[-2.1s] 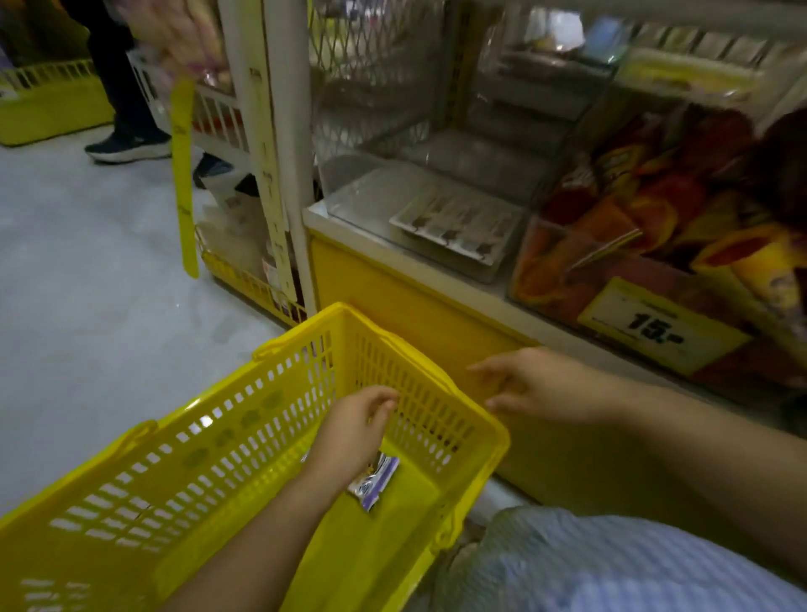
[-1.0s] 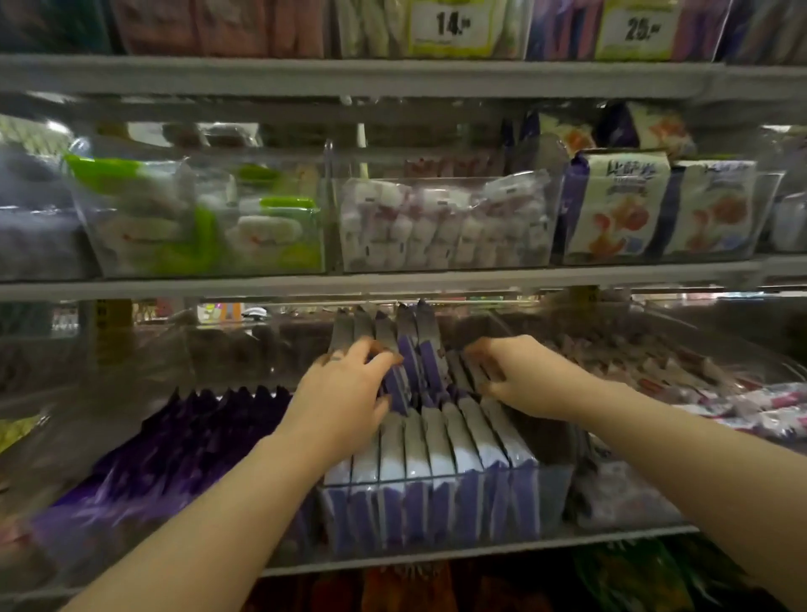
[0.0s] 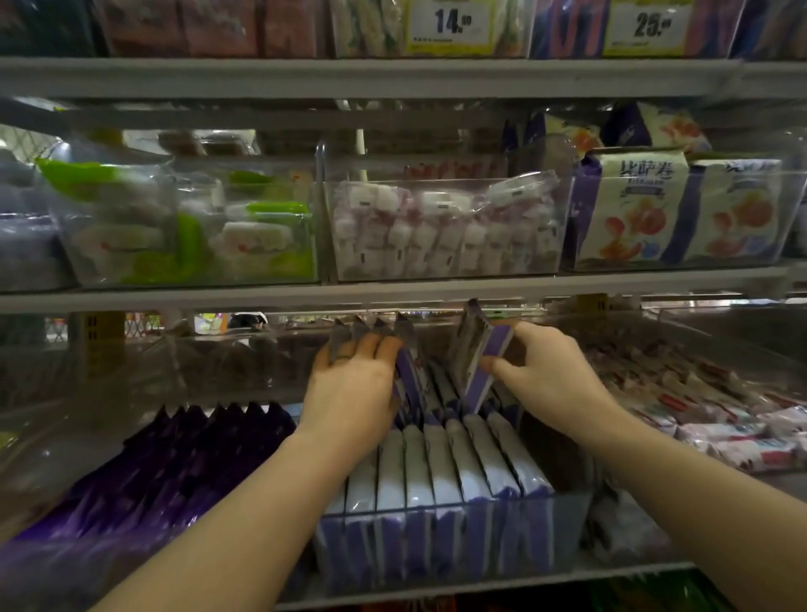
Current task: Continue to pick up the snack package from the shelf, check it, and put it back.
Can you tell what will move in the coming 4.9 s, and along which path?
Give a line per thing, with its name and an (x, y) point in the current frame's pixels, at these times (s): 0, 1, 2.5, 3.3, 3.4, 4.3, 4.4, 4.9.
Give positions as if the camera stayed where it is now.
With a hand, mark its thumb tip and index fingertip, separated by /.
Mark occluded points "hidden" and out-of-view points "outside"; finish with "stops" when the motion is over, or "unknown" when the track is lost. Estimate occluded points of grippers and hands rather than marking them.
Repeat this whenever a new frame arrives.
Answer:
purple and white seaweed roll packet: (480, 357) outside outside outside (457, 608) outside outside outside
left hand: (397, 388)/(402, 334) (451, 554)/(452, 528) outside outside/(450, 552) outside/(440, 534) outside/(389, 561) outside/(388, 574) outside/(333, 579)
right hand: (480, 355)/(480, 350) (501, 545)/(474, 542) outside outside/(445, 569) outside/(449, 556) outside/(445, 580) outside/(439, 580) outside

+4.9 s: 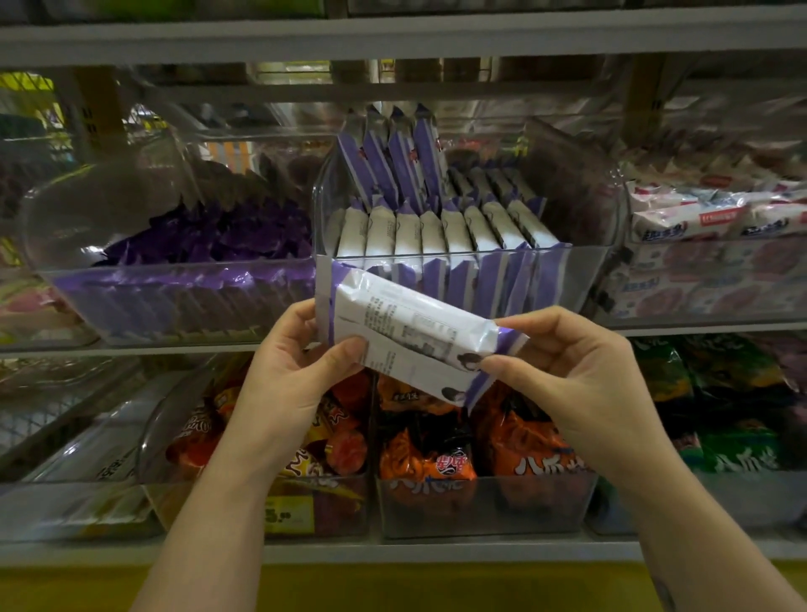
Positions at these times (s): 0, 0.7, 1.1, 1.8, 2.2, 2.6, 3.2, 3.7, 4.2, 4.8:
purple and white seaweed roll packet: (416, 336) (426, 336) (441, 296) (440, 317) (439, 324) (474, 208) (569, 160) (563, 237) (567, 251) hidden
bunch of purple and white snack packets: (393, 160) (393, 160) (393, 160) (393, 160) (393, 160) (393, 160) (393, 160) (393, 160) (393, 160) (384, 144)
left hand: (368, 342)/(354, 303) (370, 321)/(352, 283) (438, 326)/(407, 271) (417, 339)/(381, 253) (396, 313)/(378, 270) (483, 306)/(417, 162) (571, 138)/(568, 152) (594, 229)/(570, 206) (572, 225)/(571, 229) (382, 169)/(390, 147)
right hand: (488, 371)/(487, 332) (534, 324)/(497, 304) (491, 340)/(466, 310) (467, 371)/(459, 341) (470, 377)/(460, 351) (547, 234)/(548, 175) (599, 128)/(566, 160) (603, 180)/(584, 150) (592, 167)/(580, 145) (375, 183)/(366, 122)

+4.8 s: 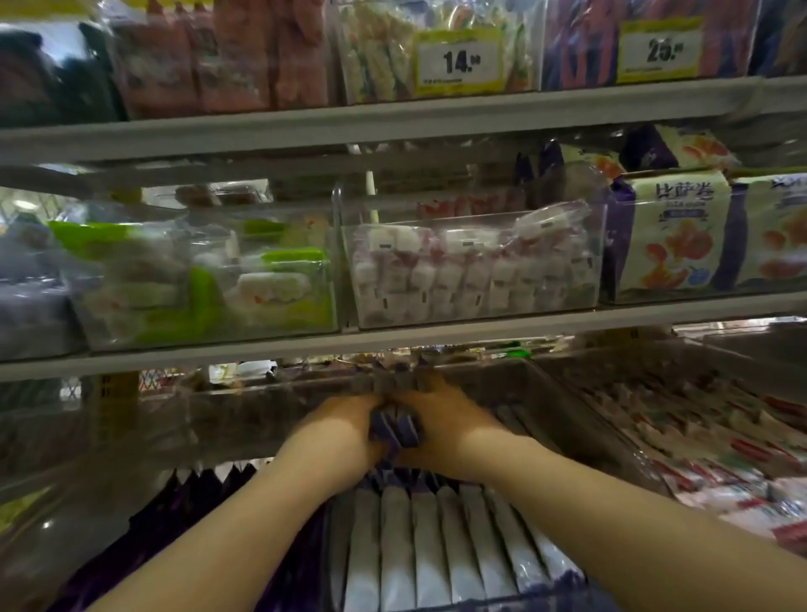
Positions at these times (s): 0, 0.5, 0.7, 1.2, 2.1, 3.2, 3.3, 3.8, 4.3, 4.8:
purple and white seaweed roll packet: hidden hidden hidden hidden hidden (377, 431) (388, 430) (455, 470) outside outside
bunch of purple and white snack packets: (393, 410) (425, 405) (452, 403) (511, 401) (484, 398) (495, 391) (506, 391) stops
left hand: (392, 437)/(398, 407) (416, 424)/(427, 376) (421, 406)/(424, 363) (510, 417)/(492, 351) (367, 481)/(370, 469) (355, 365)/(362, 374) (363, 361)/(370, 365) (363, 335)/(385, 343) outside outside
right hand: (386, 456)/(374, 389) (427, 413)/(409, 368) (464, 407)/(445, 359) (517, 425)/(498, 346) (474, 428)/(455, 386) (441, 431)/(435, 382) (408, 447)/(409, 401) (488, 559)/(431, 465) outside outside

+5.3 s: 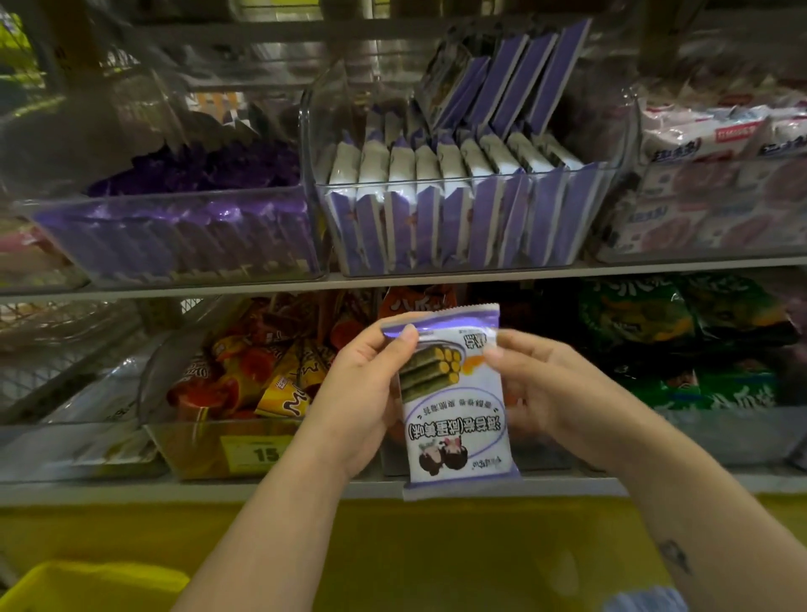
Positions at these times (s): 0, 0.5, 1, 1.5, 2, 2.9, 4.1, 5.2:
purple and white seaweed roll packet: (451, 401) (468, 395) (466, 367) (466, 390) (446, 371) (468, 357) (475, 396) (343, 51)
left hand: (416, 332)/(440, 323) (437, 383)/(462, 365) (469, 360)/(451, 323) (445, 369)/(438, 323) (415, 361)/(415, 321) (446, 363)/(430, 326) (456, 411)/(459, 321) (331, 31)/outside
right hand: (474, 361)/(454, 350) (495, 379)/(459, 382) (487, 365)/(460, 351) (480, 369)/(487, 313) (492, 403)/(481, 338) (517, 350)/(499, 314) (505, 346)/(477, 330) (420, 72)/(407, 58)

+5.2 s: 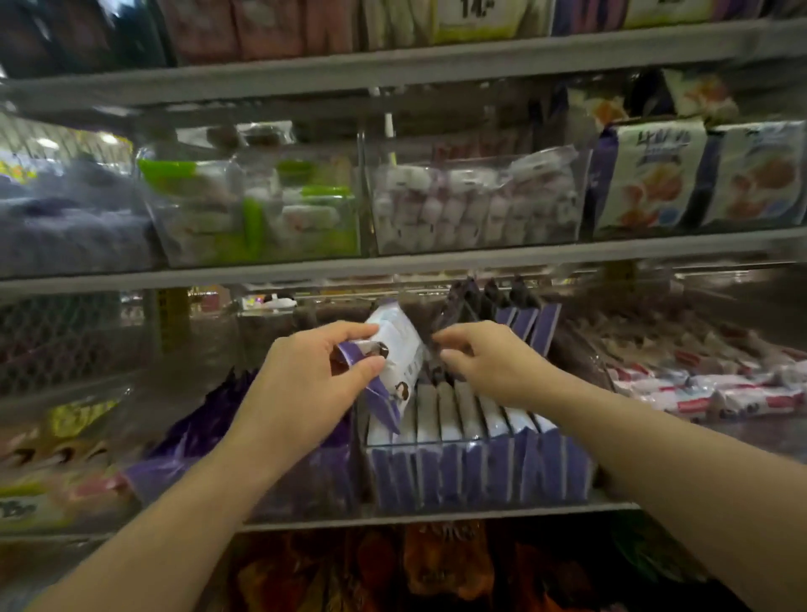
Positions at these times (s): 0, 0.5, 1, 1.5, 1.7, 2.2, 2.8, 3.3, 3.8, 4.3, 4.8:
purple and white seaweed roll packet: (388, 363) (382, 340) (379, 348) (380, 341) hidden hidden hidden (387, 377) stops
purple and white seaweed roll packet: hidden hidden hidden hidden (405, 352) (439, 327) (475, 417) (490, 594) outside outside outside
left hand: (382, 357)/(383, 325) (388, 318)/(384, 310) (387, 325)/(381, 319) (385, 347)/(390, 341) (379, 341)/(375, 344) (381, 317)/(386, 326) (469, 450)/(447, 383) (466, 511)/(479, 507) (481, 565)/(492, 564) (451, 590)/(484, 575) outside/(472, 576)
right hand: (440, 347)/(429, 331) (406, 359)/(404, 367) (404, 366)/(395, 367) (398, 351)/(390, 359) (411, 315)/(400, 317) (472, 297)/(464, 303) (532, 412)/(510, 393) (509, 530)/(480, 529) (516, 596)/(480, 570) (518, 570)/(483, 588) outside

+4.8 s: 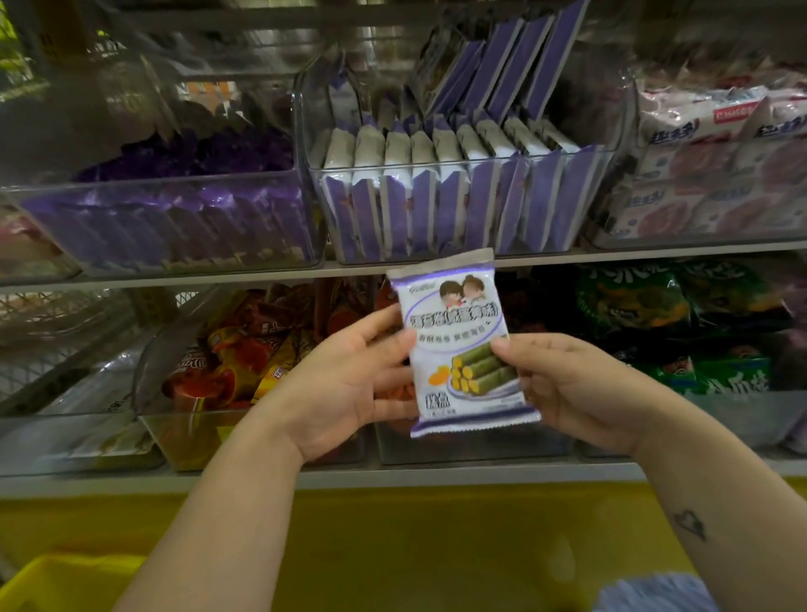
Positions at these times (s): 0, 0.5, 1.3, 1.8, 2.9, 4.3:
purple and white seaweed roll packet: (460, 343) (477, 316) (467, 320) (458, 340) (429, 307) (400, 265)
left hand: (424, 337)/(437, 310) (450, 403)/(445, 306) (483, 320)/(494, 296) (442, 317)/(395, 245) (394, 303)/(362, 257) (383, 289)/(362, 271)
right hand: (490, 347)/(456, 370) (510, 320)/(466, 331) (474, 325)/(480, 259) (466, 358)/(478, 301) (519, 309)/(520, 313) (483, 301)/(501, 307)

